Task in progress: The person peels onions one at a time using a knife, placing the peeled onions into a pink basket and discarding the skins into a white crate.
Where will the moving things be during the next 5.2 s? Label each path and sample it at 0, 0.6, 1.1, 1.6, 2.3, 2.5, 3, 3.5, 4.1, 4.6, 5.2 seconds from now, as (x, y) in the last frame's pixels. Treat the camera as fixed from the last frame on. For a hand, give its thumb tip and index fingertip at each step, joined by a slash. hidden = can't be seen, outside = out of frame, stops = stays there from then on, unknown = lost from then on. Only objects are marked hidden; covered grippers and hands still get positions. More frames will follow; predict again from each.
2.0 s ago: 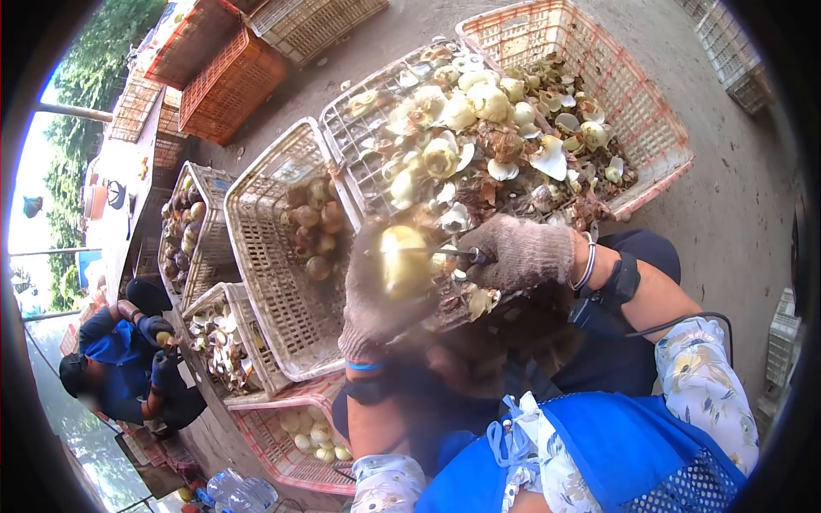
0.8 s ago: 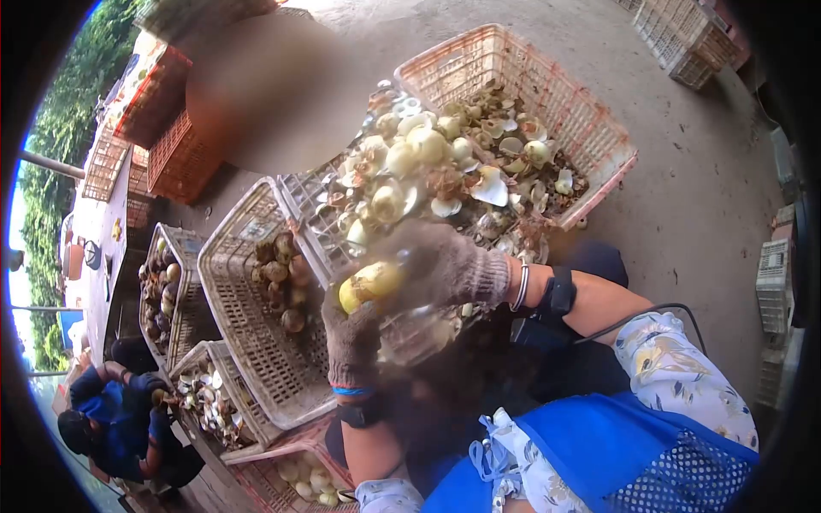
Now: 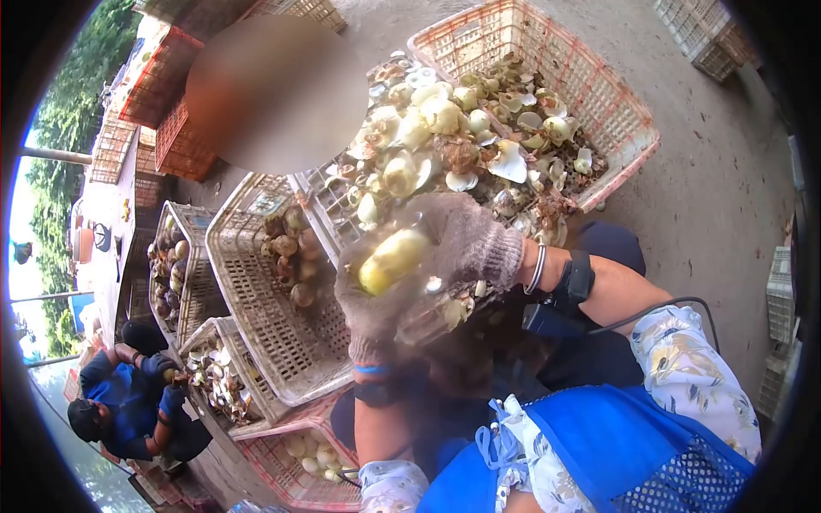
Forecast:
pale yellow peeled onion: (393, 260) (390, 263) (369, 249) (383, 258) (368, 257) (386, 256) (385, 253) (373, 245) (384, 252) (392, 260) (370, 247)
curved knife with dark handle: (387, 232) (393, 203) (404, 159) (394, 192) (406, 178) (410, 181) (388, 209) (412, 179) (409, 190) (427, 180) (419, 182)
left hand: (415, 271)/(382, 245) (414, 270)/(380, 246) (369, 271)/(358, 243) (399, 274)/(368, 234) (375, 281)/(345, 235) (393, 264)/(363, 234) (388, 274)/(382, 229) (366, 274)/(358, 239) (389, 272)/(360, 225) (400, 282)/(372, 234) (369, 254)/(364, 228)
right hand: (412, 252)/(401, 227) (418, 256)/(412, 235) (399, 223)/(398, 221) (408, 247)/(403, 225) (401, 236)/(404, 224) (414, 238)/(414, 237) (412, 249)/(403, 217) (413, 228)/(419, 219) (435, 254)/(419, 254) (425, 262)/(407, 250) (412, 249)/(399, 224)

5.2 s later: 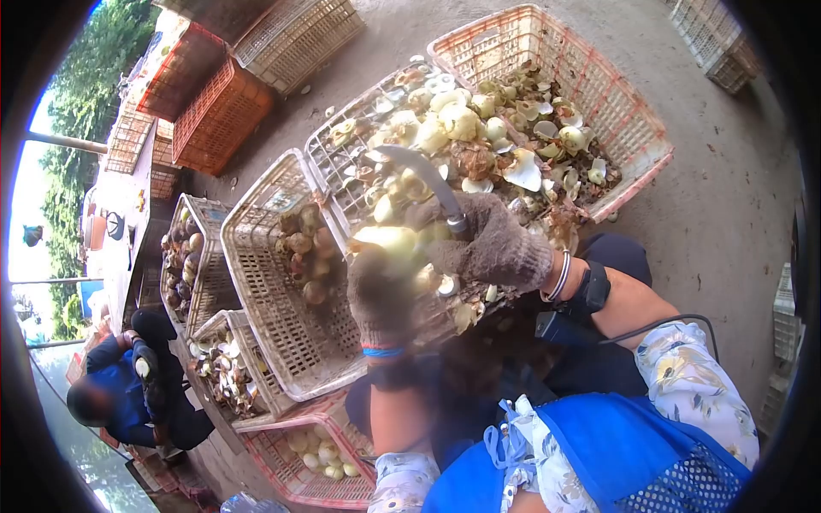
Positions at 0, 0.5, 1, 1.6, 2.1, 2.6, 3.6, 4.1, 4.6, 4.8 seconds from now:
pale yellow peeled onion: (386, 248) (398, 233) (400, 222) (402, 231) (404, 233) (422, 255) (335, 482) (365, 472) stops
curved knife with dark handle: (437, 187) (421, 194) (443, 177) (443, 176) (430, 182) (444, 175) hidden hidden hidden (455, 265)
left hand: (385, 254)/(381, 229) (408, 250)/(401, 239) (361, 237)/(382, 206) (375, 245)/(378, 209) (410, 239)/(396, 211) (410, 251)/(410, 217) (323, 479)/(319, 477) (333, 468)/(329, 468) (321, 446)/(320, 444) (269, 462)/(272, 459)
right hand: (427, 251)/(416, 226) (430, 249)/(422, 215) (441, 230)/(427, 203) (431, 251)/(420, 200) (444, 232)/(428, 198) (445, 222)/(438, 202) (454, 251)/(454, 239) (446, 267)/(449, 251) (461, 264)/(461, 254) (455, 271)/(456, 259)

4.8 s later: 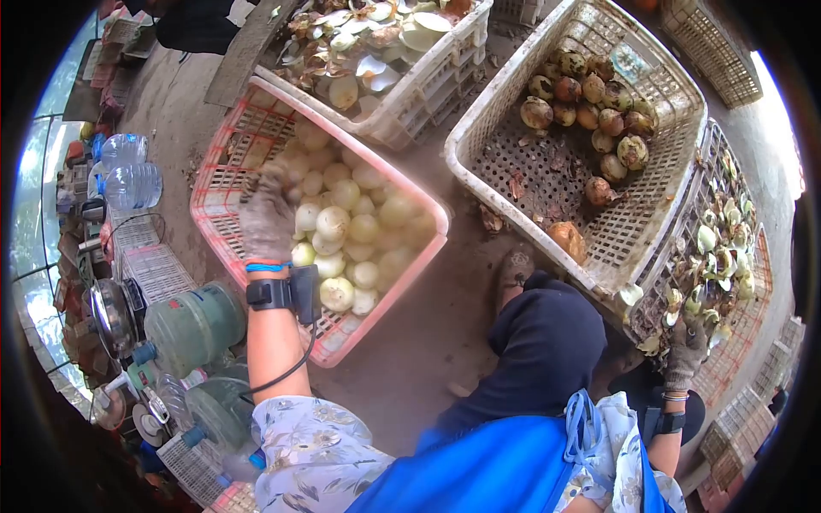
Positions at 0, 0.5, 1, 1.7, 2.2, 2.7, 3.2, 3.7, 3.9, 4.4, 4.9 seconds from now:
orange-brown skinned onion: hidden hidden hidden (641, 143) (755, 302) (763, 312) (763, 314) (748, 311) (744, 307) (737, 307) (743, 345)
curved knife with dark handle: (682, 321) (699, 313) (726, 311) (733, 314) (751, 364) (746, 350) (738, 339) (735, 335) (734, 336) (734, 343) (757, 320)
left hand: (276, 173)/(283, 172) (480, 237)/(486, 179) (627, 151)/(613, 139) (647, 154)/(640, 138) (748, 330)/(758, 283) (753, 343)/(769, 284) (750, 349)/(772, 284) (743, 337)/(748, 294) (738, 330)/(745, 295) (733, 327)/(741, 293) (734, 370)/(740, 345)
right hand: (682, 324)/(685, 319) (679, 329)/(682, 323) (712, 317)/(716, 309) (721, 336)/(726, 320) (740, 383)/(751, 368) (737, 369)/(743, 353) (730, 355)/(741, 340) (723, 359)/(725, 352) (718, 366)/(718, 360) (722, 366)/(718, 363) (741, 345)/(744, 332)

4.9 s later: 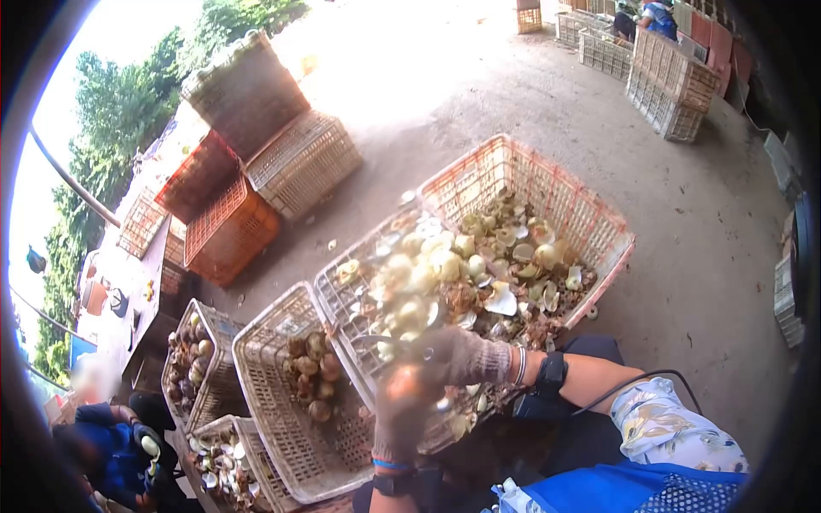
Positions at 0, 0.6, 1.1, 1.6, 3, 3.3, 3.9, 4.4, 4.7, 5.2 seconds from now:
orange-brown skinned onion: (407, 385) (409, 367) (407, 372) (414, 373) (402, 380) (400, 377) (399, 376) (410, 382) (396, 374) (421, 386)
curved knife with dark handle: (400, 342) (438, 317) (435, 304) (449, 295) (422, 363) (424, 331) (416, 381) (413, 366) (423, 339) (425, 337)
left hand: (434, 395)/(426, 368) (412, 386)/(409, 360) (421, 378)/(407, 355) (439, 388)/(417, 356) (428, 383)/(413, 364) (422, 389)/(401, 358) (422, 392)/(402, 365) (436, 394)/(413, 366) (419, 389)/(396, 358) (443, 399)/(417, 367)
right hand: (418, 376)/(412, 364) (431, 359)/(428, 353) (425, 349)/(423, 347) (438, 345)/(438, 340) (425, 375)/(425, 368) (440, 344)/(445, 332) (438, 365)/(428, 353) (440, 354)/(434, 343) (437, 347)/(432, 328) (435, 341)/(438, 329)

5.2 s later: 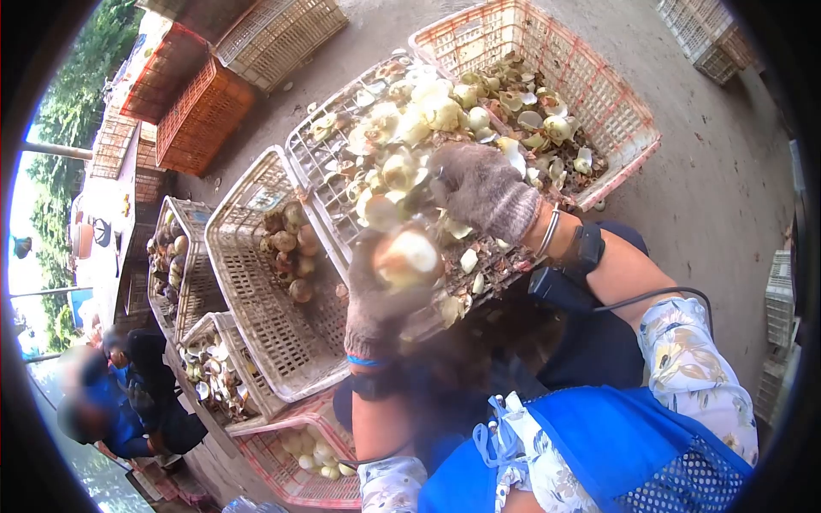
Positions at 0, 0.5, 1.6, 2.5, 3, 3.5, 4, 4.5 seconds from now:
orange-brown skinned onion: (407, 259) (345, 244) (366, 252) (331, 259) (332, 262) (348, 261) (385, 257) (347, 258)
curved knife with dark handle: (413, 192) (401, 248) (412, 251) (400, 270) (384, 269) (404, 182) (392, 193) (414, 183)
left hand: (435, 279)/(401, 234) (316, 254)/(333, 225) (384, 248)/(358, 227) (317, 261)/(334, 235) (358, 264)/(338, 242) (391, 280)/(357, 241) (394, 271)/(381, 238) (318, 275)/(338, 230)
right hand: (426, 197)/(430, 183) (415, 277)/(415, 255) (426, 283)/(429, 269) (422, 290)/(424, 272) (433, 272)/(421, 253) (404, 239)/(414, 224) (406, 242)/(399, 229) (412, 211)/(415, 176)

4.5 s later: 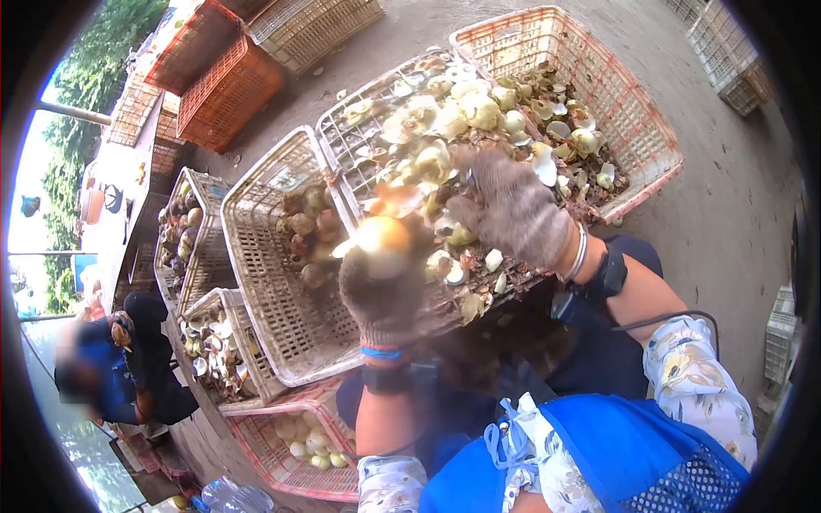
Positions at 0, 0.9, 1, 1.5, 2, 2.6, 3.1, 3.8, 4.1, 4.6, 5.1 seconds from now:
orange-brown skinned onion: (384, 241) (377, 232) (384, 228) (407, 236) (405, 240) (373, 232) (419, 242) (432, 243) (429, 239) (410, 232) (417, 234)
curved knife with dark handle: (459, 173) (430, 203) (451, 193) (449, 193) (473, 152) (440, 235) (447, 205) (434, 213) (459, 154) (428, 212) (426, 200)
left hand: (353, 254)/(376, 212) (405, 237)/(379, 209) (353, 250)/(378, 212) (434, 262)/(433, 237) (409, 261)/(404, 223) (363, 248)/(362, 218) (436, 259)/(412, 219) (455, 249)/(430, 209) (425, 249)/(424, 212) (436, 246)/(405, 211) (440, 248)/(419, 223)
right hand: (454, 201)/(460, 167) (437, 246)/(439, 248) (439, 231)/(439, 208) (444, 246)/(428, 217) (458, 174)/(464, 135) (461, 257)/(461, 242) (445, 253)/(436, 208) (460, 227)/(460, 221) (461, 175)/(473, 173) (442, 255)/(445, 232) (452, 247)/(443, 224)

